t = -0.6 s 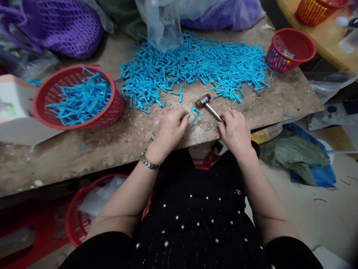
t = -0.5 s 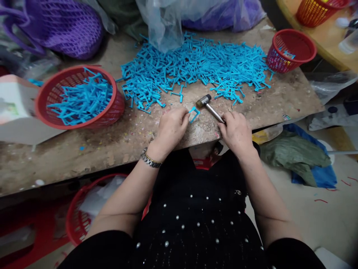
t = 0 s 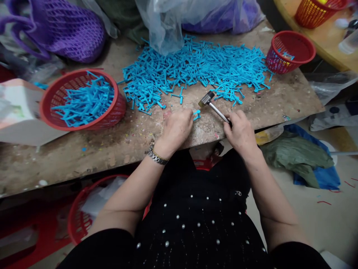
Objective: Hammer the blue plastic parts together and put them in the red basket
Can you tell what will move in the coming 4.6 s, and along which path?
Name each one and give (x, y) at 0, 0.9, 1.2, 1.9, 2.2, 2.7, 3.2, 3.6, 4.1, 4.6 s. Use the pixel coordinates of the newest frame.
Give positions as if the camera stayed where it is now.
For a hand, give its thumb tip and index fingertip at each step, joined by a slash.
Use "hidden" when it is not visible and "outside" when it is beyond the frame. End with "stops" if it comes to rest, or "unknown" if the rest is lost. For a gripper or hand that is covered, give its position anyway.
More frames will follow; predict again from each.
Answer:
small mallet with metal shaft and black grip: (223, 117) (232, 115) (222, 121) (227, 118) (225, 121) (220, 120) stops
U-shaped blue plastic assembly: (196, 114) (197, 115) (197, 116) (196, 113) (192, 111) (182, 106) (85, 79) hidden hidden hidden
blue plastic peg: (176, 96) (176, 96) (176, 96) (176, 96) (176, 96) (176, 96) (176, 96) (176, 96) (176, 94) (186, 97)
left hand: (190, 115)/(191, 119) (190, 117)/(191, 122) (190, 117)/(191, 122) (190, 118)/(191, 123) (184, 113)/(183, 121) (174, 110)/(175, 118) (78, 89)/(89, 94) (127, 96)/(131, 92) (173, 96)/(178, 97) (180, 98)/(183, 101)
right hand: (227, 123)/(224, 119) (235, 126)/(227, 106) (229, 129)/(222, 113) (232, 127)/(227, 112) (229, 128)/(223, 117) (223, 123)/(218, 119) (222, 123)/(218, 117) (221, 123)/(218, 116) (221, 124)/(218, 116) (226, 116)/(221, 113)

